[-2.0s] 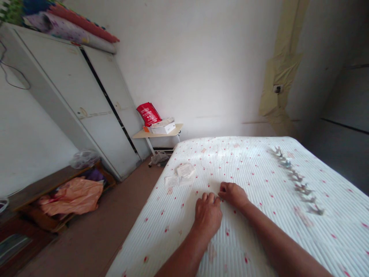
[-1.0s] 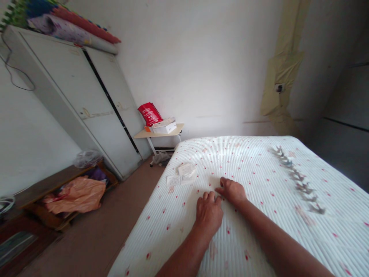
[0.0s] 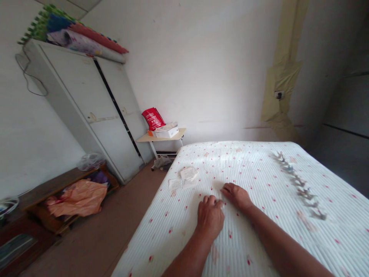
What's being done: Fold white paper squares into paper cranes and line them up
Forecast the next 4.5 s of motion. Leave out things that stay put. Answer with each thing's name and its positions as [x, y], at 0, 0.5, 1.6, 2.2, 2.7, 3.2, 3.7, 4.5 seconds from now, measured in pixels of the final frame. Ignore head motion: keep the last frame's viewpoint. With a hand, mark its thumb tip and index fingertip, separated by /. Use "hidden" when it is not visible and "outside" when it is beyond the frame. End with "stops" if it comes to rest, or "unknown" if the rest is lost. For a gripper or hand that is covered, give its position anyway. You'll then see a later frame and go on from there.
partly folded white paper crane: [222, 198] [215, 199] [219, 190] [217, 191] [221, 199] stops
left hand: [220, 209]/[223, 204] [212, 201]/[216, 196] [214, 190]/[213, 190] [215, 193]/[216, 189] [218, 201]/[223, 201] [217, 201]/[224, 201] [217, 202]/[224, 201] [218, 206]/[223, 205]
right hand: [223, 190]/[224, 193] [224, 198]/[221, 196] [221, 193]/[222, 195] [228, 190]/[228, 194] [225, 200]/[224, 202] [226, 197]/[225, 202] stops

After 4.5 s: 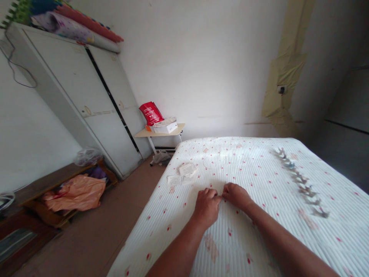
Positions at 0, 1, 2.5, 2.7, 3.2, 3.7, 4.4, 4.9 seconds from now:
left hand: [218, 203]/[223, 201] [218, 199]/[222, 199] [219, 195]/[218, 195] [219, 194]/[218, 194] [218, 194]/[217, 194] [219, 196]/[218, 192] [218, 197]/[219, 193] [219, 198]/[221, 198]
right hand: [226, 194]/[226, 196] [228, 196]/[226, 197] [225, 189]/[227, 191] [223, 191]/[227, 191] [222, 189]/[226, 190] [227, 186]/[228, 190] [231, 194]/[225, 192] [229, 195]/[225, 194]

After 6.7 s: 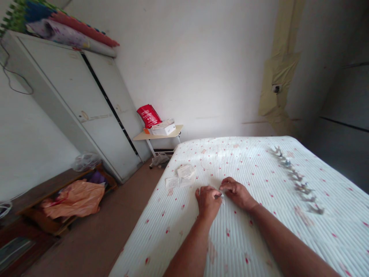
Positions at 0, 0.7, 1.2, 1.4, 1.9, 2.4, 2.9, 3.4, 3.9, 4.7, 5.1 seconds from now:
right hand: [227, 191]/[219, 191] [230, 192]/[221, 189] [226, 196]/[223, 196] [226, 194]/[223, 196] [226, 196]/[223, 198] [226, 196]/[226, 198] [225, 194]/[224, 197] [223, 194]/[223, 196] [222, 194]/[224, 197] [223, 192]/[223, 191] [224, 190]/[218, 190]

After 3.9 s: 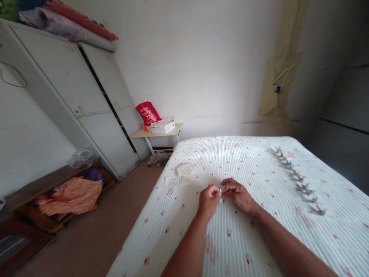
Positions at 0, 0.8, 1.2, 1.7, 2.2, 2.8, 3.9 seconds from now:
right hand: [222, 194]/[224, 197] [224, 192]/[223, 191] [225, 189]/[219, 189] [224, 189]/[222, 193] [223, 187]/[222, 190] stops

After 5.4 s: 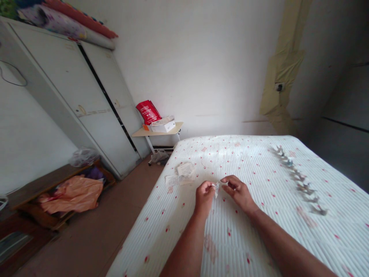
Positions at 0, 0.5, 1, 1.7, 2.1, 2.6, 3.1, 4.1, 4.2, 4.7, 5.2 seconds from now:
left hand: [216, 186]/[215, 188] [218, 187]/[218, 190] [216, 188]/[217, 188] [218, 188]/[219, 189] [216, 187]/[217, 188] [217, 186]/[216, 186] [218, 189]/[218, 190] [218, 189]/[216, 190] [218, 189]/[216, 189] [217, 192]/[217, 190] [216, 194]/[219, 192]
right hand: [224, 185]/[222, 182] [223, 184]/[223, 189] [221, 185]/[221, 188] [224, 184]/[223, 189] [224, 184]/[221, 183] [229, 183]/[226, 182] [225, 187]/[220, 184] [224, 187]/[220, 188] [227, 185]/[222, 185] [224, 188]/[219, 186] [223, 188]/[220, 192]

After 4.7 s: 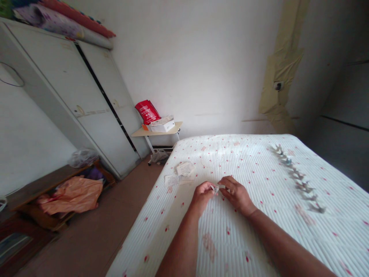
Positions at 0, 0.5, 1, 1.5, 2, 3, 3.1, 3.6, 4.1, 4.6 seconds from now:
left hand: [216, 191]/[216, 189] [215, 194]/[218, 191] [214, 194]/[217, 191] [215, 193]/[218, 191] [215, 194]/[214, 182] [216, 193]/[216, 191] [216, 195]/[216, 190] [218, 198]/[220, 190] [217, 197]/[219, 189] [215, 194]/[217, 192]

